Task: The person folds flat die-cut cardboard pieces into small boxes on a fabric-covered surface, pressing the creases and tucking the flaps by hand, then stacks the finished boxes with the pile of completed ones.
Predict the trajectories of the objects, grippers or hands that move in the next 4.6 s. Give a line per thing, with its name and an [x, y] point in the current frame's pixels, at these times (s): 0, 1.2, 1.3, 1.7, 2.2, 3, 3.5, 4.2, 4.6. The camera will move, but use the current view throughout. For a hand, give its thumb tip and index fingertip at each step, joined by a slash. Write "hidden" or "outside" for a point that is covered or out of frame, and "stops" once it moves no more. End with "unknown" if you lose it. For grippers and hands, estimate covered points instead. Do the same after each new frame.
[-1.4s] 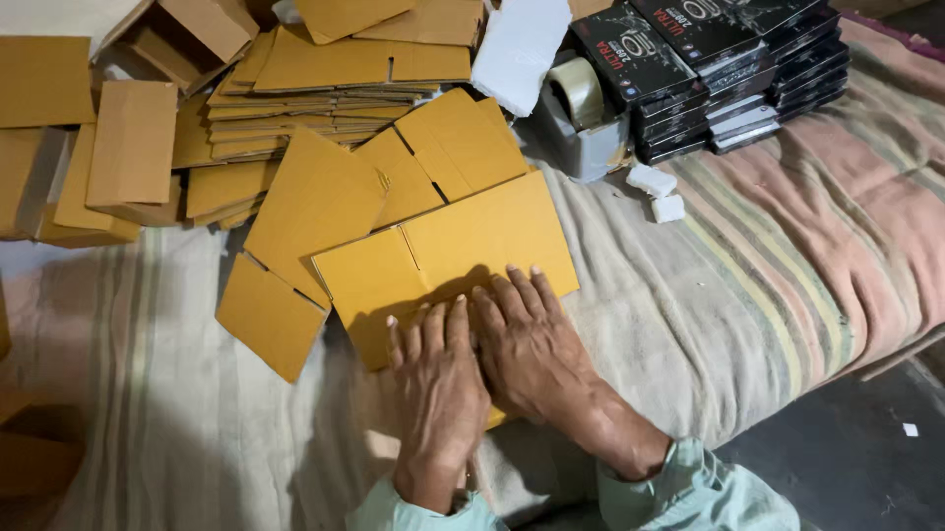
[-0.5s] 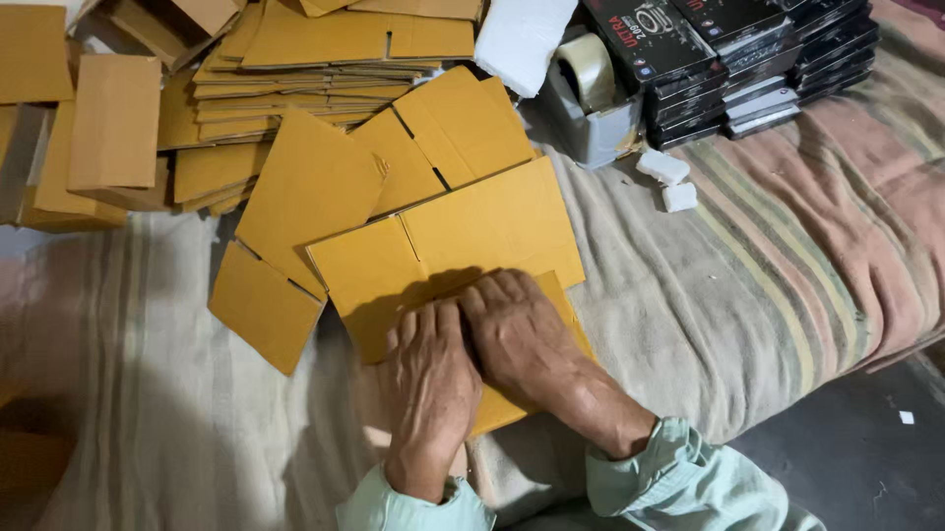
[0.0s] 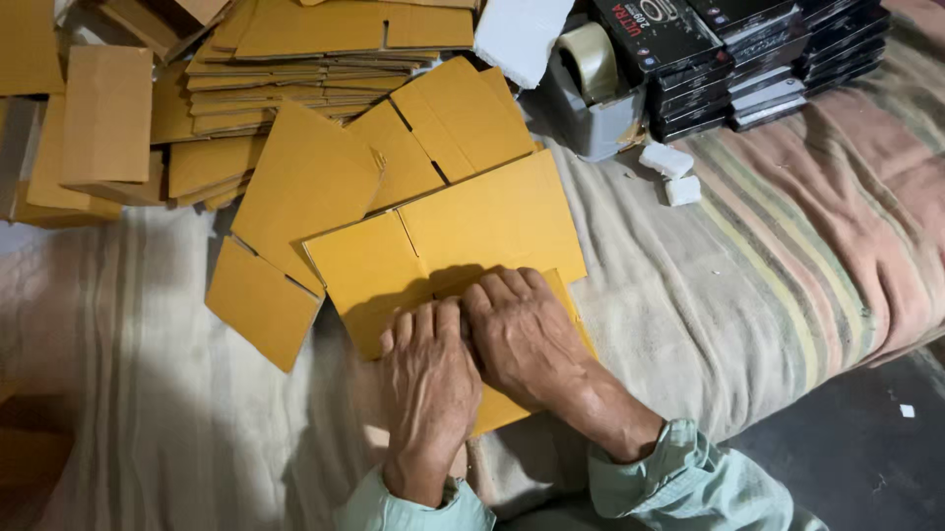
left hand: [463, 325]/[454, 299] [462, 342]/[453, 309] [460, 340]/[452, 308] [460, 340]/[451, 304] [459, 345]/[450, 304] [461, 342]/[451, 303] [460, 343]/[450, 304] [430, 324]/[411, 330] [423, 324]/[408, 326]
right hand: [465, 329]/[478, 313] [464, 336]/[474, 318] [465, 338]/[472, 315] [464, 342]/[468, 314] [463, 340]/[470, 313] [466, 339]/[469, 309] [463, 339]/[470, 316] [502, 298]/[519, 276] [507, 294]/[510, 274]

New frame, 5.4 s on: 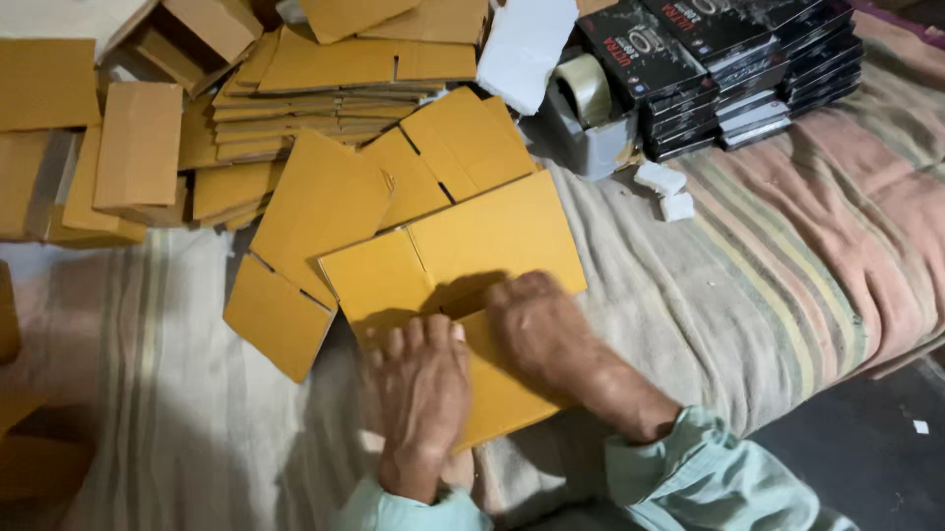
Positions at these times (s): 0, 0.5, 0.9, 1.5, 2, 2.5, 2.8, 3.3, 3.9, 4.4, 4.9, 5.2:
left hand: [459, 333]/[444, 336] [450, 339]/[430, 305] [500, 443]/[428, 345] [465, 438]/[448, 340] [505, 443]/[438, 337] [484, 405]/[466, 329] [470, 450]/[416, 352] [486, 444]/[430, 342] [480, 449]/[420, 347] [495, 438]/[431, 339] [489, 437]/[426, 352] [495, 391]/[446, 335]
right hand: [496, 343]/[498, 324] [504, 449]/[469, 326] [533, 401]/[525, 304] [491, 431]/[488, 331] [545, 410]/[526, 315] [501, 407]/[488, 331] [564, 368]/[543, 301] [533, 377]/[514, 310] [556, 375]/[534, 305] [524, 407]/[513, 311] [513, 391]/[524, 307] [504, 378]/[519, 307]

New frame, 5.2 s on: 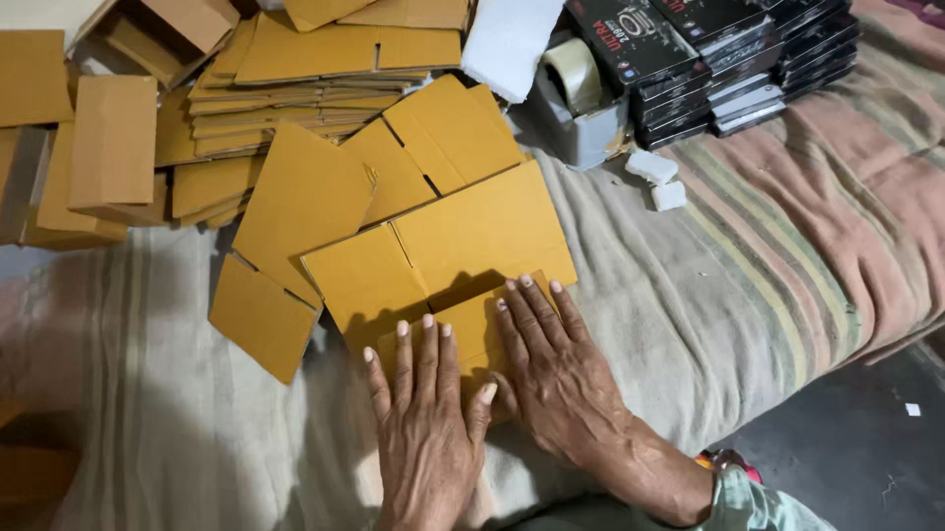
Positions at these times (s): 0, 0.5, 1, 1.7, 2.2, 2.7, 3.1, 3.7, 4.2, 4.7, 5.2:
small yellow cardboard box: [475, 360] [470, 351] [472, 355] [467, 364] [475, 367] [489, 400] [486, 373] [485, 390] [490, 376] [490, 384] [487, 384]
left hand: [486, 387]/[436, 331] [452, 352]/[424, 308] [457, 352]/[431, 305] [428, 320]/[410, 332] [452, 328]/[438, 321] [421, 401]/[407, 385] [458, 433]/[377, 379] [390, 426]/[363, 390] [368, 454]/[378, 393] [401, 422]/[387, 360] [411, 425]/[383, 367]
right hand: [496, 374]/[510, 301] [464, 354]/[465, 294] [473, 350]/[469, 289] [467, 308]/[488, 305] [459, 333]/[478, 321] [539, 350]/[554, 307] [569, 393]/[594, 275] [613, 474]/[589, 372] [590, 412]/[583, 326] [606, 384]/[567, 319] [538, 373]/[504, 321]

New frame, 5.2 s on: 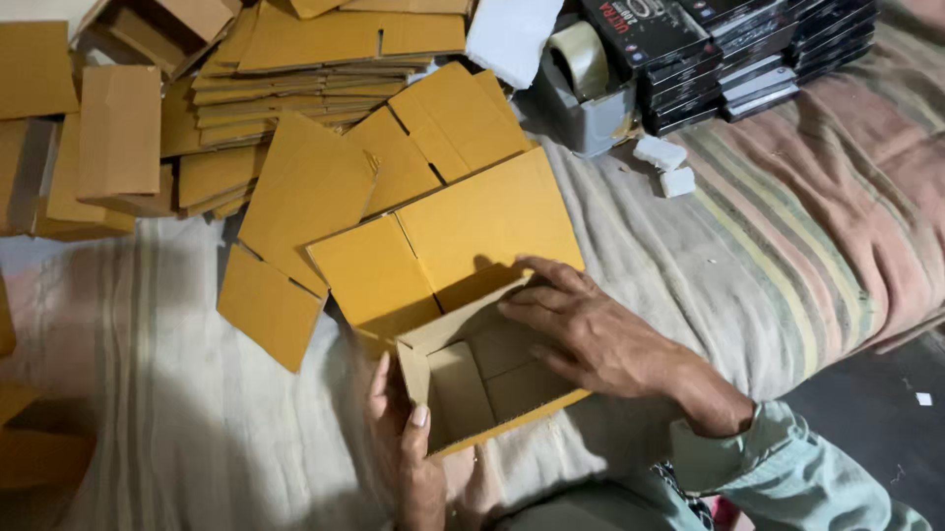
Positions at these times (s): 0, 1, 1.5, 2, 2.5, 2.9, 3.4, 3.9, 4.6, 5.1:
left hand: [418, 412]/[390, 355] [398, 400]/[425, 346] [405, 388]/[375, 347] [371, 417]/[375, 350] [570, 401]/[505, 312] [505, 407]/[442, 327] [465, 373]/[418, 331] [436, 346]/[391, 311] [483, 341]/[455, 302] [475, 347]/[468, 328]
right hand: [544, 362]/[509, 310] [575, 311]/[574, 282] [508, 362]/[524, 298] [414, 427]/[411, 350] [526, 352]/[541, 287] [457, 390]/[462, 322] [510, 351]/[530, 285] [528, 316]/[544, 258] [491, 350]/[489, 303] [484, 348]/[481, 323]

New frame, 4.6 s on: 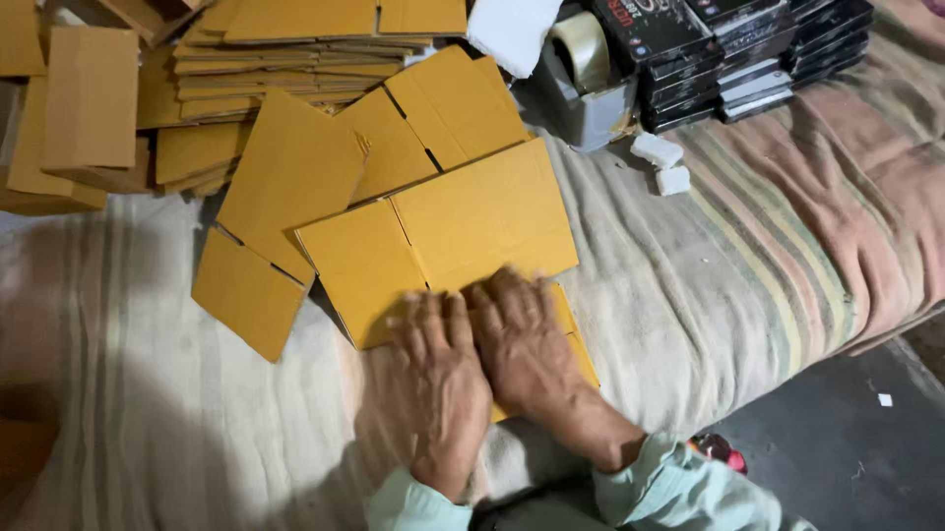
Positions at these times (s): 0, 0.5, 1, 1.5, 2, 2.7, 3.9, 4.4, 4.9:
left hand: [472, 333]/[445, 293] [465, 340]/[457, 321] [465, 331]/[457, 329] [479, 329]/[473, 325] [477, 329]/[469, 327] [478, 332]/[469, 324] [470, 320]/[458, 326] stops
right hand: [480, 343]/[480, 296] [474, 341]/[471, 316] [480, 334]/[489, 323] [488, 317]/[498, 311] [485, 316]/[497, 313] [483, 312]/[498, 309] [481, 318]/[496, 319] [474, 320]/[491, 316] [482, 322]/[495, 316]

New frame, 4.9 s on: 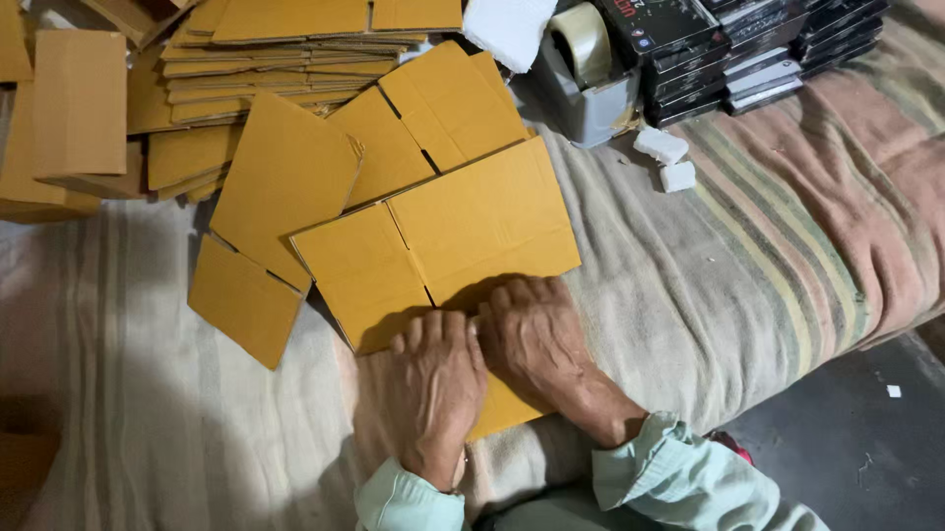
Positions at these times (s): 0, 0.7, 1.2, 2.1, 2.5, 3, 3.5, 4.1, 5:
left hand: [470, 330]/[459, 334] [463, 338]/[443, 324] [459, 345]/[436, 319] [443, 348]/[420, 322] [477, 365]/[443, 319] [491, 378]/[452, 326] [485, 373]/[458, 323] [470, 340]/[463, 316] [479, 328]/[469, 317]
right hand: [483, 325]/[496, 318] [493, 339]/[498, 317] [501, 334]/[506, 311] [515, 316]/[514, 289] [514, 316]/[516, 291] [498, 333]/[506, 282] [486, 356]/[483, 298] [484, 341]/[477, 304] [497, 329]/[510, 309]

